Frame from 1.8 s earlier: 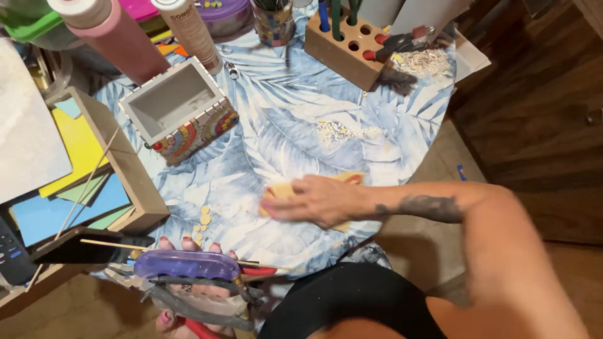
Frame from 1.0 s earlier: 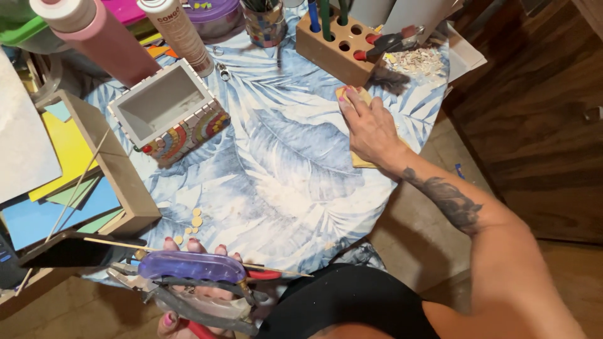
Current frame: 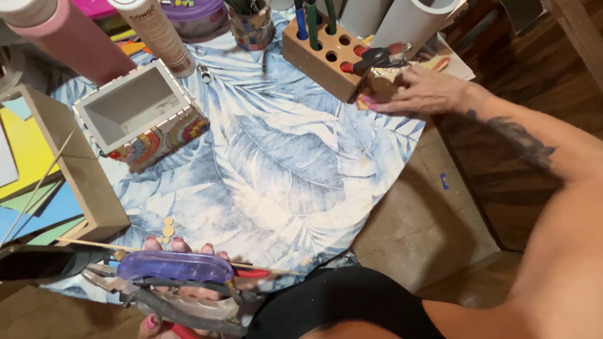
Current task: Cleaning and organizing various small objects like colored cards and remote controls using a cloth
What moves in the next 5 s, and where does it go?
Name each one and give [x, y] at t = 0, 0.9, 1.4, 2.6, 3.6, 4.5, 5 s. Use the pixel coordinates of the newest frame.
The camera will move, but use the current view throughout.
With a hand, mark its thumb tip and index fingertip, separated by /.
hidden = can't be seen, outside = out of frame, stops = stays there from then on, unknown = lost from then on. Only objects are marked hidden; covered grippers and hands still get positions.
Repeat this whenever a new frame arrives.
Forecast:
yellow cloth: [396, 87] [371, 109] [287, 229] [372, 104] [402, 98] stops
bunch of pliers and cutting tools: [179, 287] outside outside outside [265, 138] [270, 81] [261, 88]
long wooden skewer: [177, 256] outside outside [75, 338] hidden [249, 57] [247, 65]
left hand: [153, 319]/[152, 248] outside/[43, 321] outside outside/[66, 310] [260, 117]/[278, 111] [278, 80]/[284, 93] [266, 106]/[273, 115]
right hand: [402, 97]/[372, 106] [381, 124]/[360, 112] [305, 238]/[279, 264] [384, 113]/[353, 121] [255, 195]/[247, 101] [262, 121]/[252, 48] [267, 125]/[250, 54]

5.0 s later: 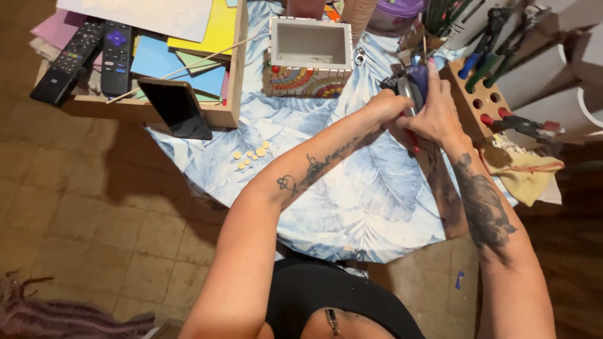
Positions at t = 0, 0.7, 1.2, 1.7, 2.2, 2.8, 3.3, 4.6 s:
long wooden skewer: [187, 67] [187, 67] [187, 67] [218, 48] [309, 66] [514, 107] [373, 110] [363, 129]
long wooden skewer: [425, 64] [425, 71] [441, 87] [441, 87] [441, 87] [441, 87] [433, 69] [368, 135]
left hand: [410, 105]/[406, 116] [387, 90]/[400, 104] [378, 230]/[403, 177] [211, 63]/[196, 32] outside [430, 147]/[435, 87] [379, 141]/[393, 153] [371, 140]/[387, 148]
right hand: [400, 119]/[432, 58] [396, 96]/[436, 60] [430, 141]/[366, 94] [304, 151]/[292, 145] [388, 103]/[395, 65] [575, 97]/[513, 99] [434, 45]/[433, 62] [376, 189]/[372, 181]

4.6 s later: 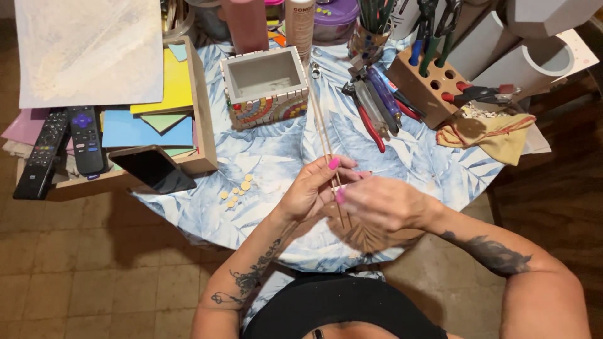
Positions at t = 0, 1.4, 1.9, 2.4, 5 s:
left hand: [335, 159]/[353, 161] [338, 168]/[341, 156] [344, 176]/[350, 166] [169, 144]/[179, 116] unknown

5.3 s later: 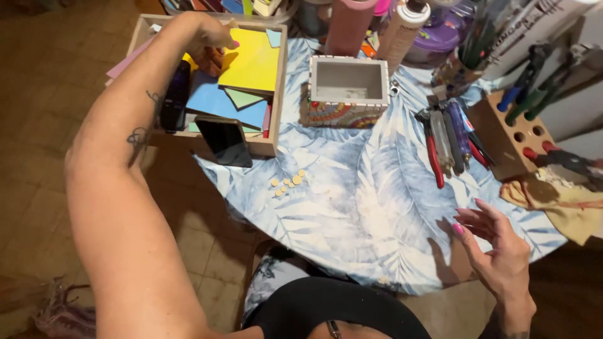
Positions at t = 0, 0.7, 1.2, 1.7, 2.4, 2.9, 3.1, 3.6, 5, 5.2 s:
yellow cloth: [558, 207] [558, 207] [574, 201] [566, 225] [424, 222] [424, 202] [458, 223] [552, 250] [530, 242] [542, 241]
bright yellow tile: [251, 59] [228, 37] [244, 99] [367, 187] [382, 199] [376, 200] [377, 200] [375, 194] [401, 164] [401, 164]
pinkish beige tile: hidden [272, 69] [272, 69] [272, 69] [272, 69] [272, 69] [272, 69] [272, 69] [272, 69] [259, 66]
left hand: [238, 44]/[226, 55] [218, 34]/[217, 29] [225, 109]/[235, 87] [352, 190]/[359, 184] [368, 186]/[375, 182] [361, 215]/[358, 182] [359, 214]/[358, 183] [361, 210]/[363, 184] [241, 65]/[222, 72] [250, 65]/[229, 68]
right hand: [458, 232]/[477, 201] [538, 223]/[545, 211] [567, 218]/[568, 207] [548, 236]/[556, 215] [379, 218]/[358, 209] [397, 193]/[395, 166] [424, 207]/[420, 179] [533, 265]/[528, 216] [531, 249]/[533, 211] [544, 253]/[546, 217]

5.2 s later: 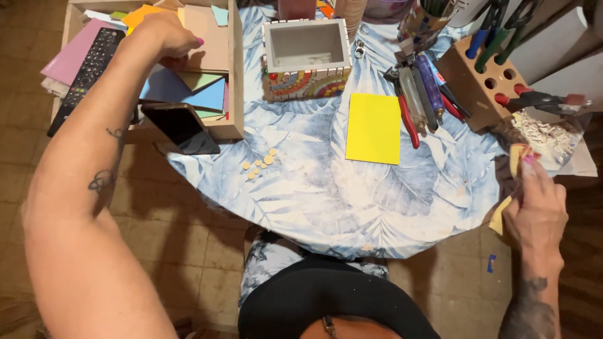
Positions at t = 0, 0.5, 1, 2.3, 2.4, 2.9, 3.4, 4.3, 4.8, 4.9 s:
yellow cloth: [513, 184] [484, 190] [437, 186] [366, 207] [373, 203] [466, 198] [414, 195] [412, 184] [410, 184] [424, 185]
pinkish beige tile: [206, 40] [208, 37] [192, 16] [359, 192] [354, 195] [362, 198] [357, 200] [374, 126] stops
left hand: [202, 41]/[180, 47] [201, 25]/[168, 7] [163, 19]/[161, 18] [339, 226]/[308, 177] [339, 226]/[309, 177] [361, 228]/[349, 183] [364, 236]/[341, 179] [379, 150]/[352, 103] [174, 69]/[173, 75] [181, 60]/[173, 73]
right hand: [523, 197]/[523, 160] [498, 193]/[500, 164] [449, 180]/[441, 156] [343, 214]/[332, 201] [358, 206]/[346, 192] [456, 191]/[446, 174] [423, 194]/[406, 174] [424, 180]/[413, 159] [425, 179]/[423, 157] [437, 177]/[441, 158]

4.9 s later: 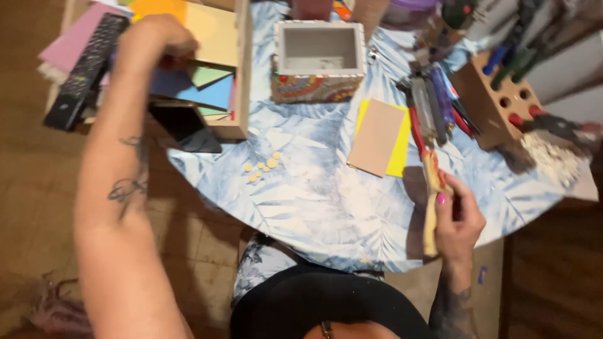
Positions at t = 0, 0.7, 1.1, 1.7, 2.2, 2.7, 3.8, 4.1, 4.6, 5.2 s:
yellow cloth: [431, 202] [476, 213] [469, 220] [365, 226] [394, 220] [411, 219] [482, 207] [483, 207] [481, 209] [371, 185]
pale yellow tile: [212, 34] [327, 125] [374, 207] [379, 202] [391, 201] [393, 202] [397, 214] [387, 186] [386, 122] [373, 122]
left hand: [189, 55]/[180, 68] [281, 136]/[281, 156] [352, 203]/[340, 197] [348, 236]/[320, 178] [373, 239]/[350, 178] [373, 233]/[349, 173] [376, 244]/[388, 187] [384, 224]/[366, 173] [413, 168]/[375, 123] [201, 27]/[179, 11]
right hand: [445, 196]/[450, 176] [488, 204]/[488, 190] [479, 206]/[467, 187] [343, 228]/[331, 214] [394, 211]/[387, 197] [389, 209]/[385, 197] [474, 187]/[477, 176] [475, 188]/[477, 176] [482, 191]/[482, 180] [377, 189]/[366, 174]

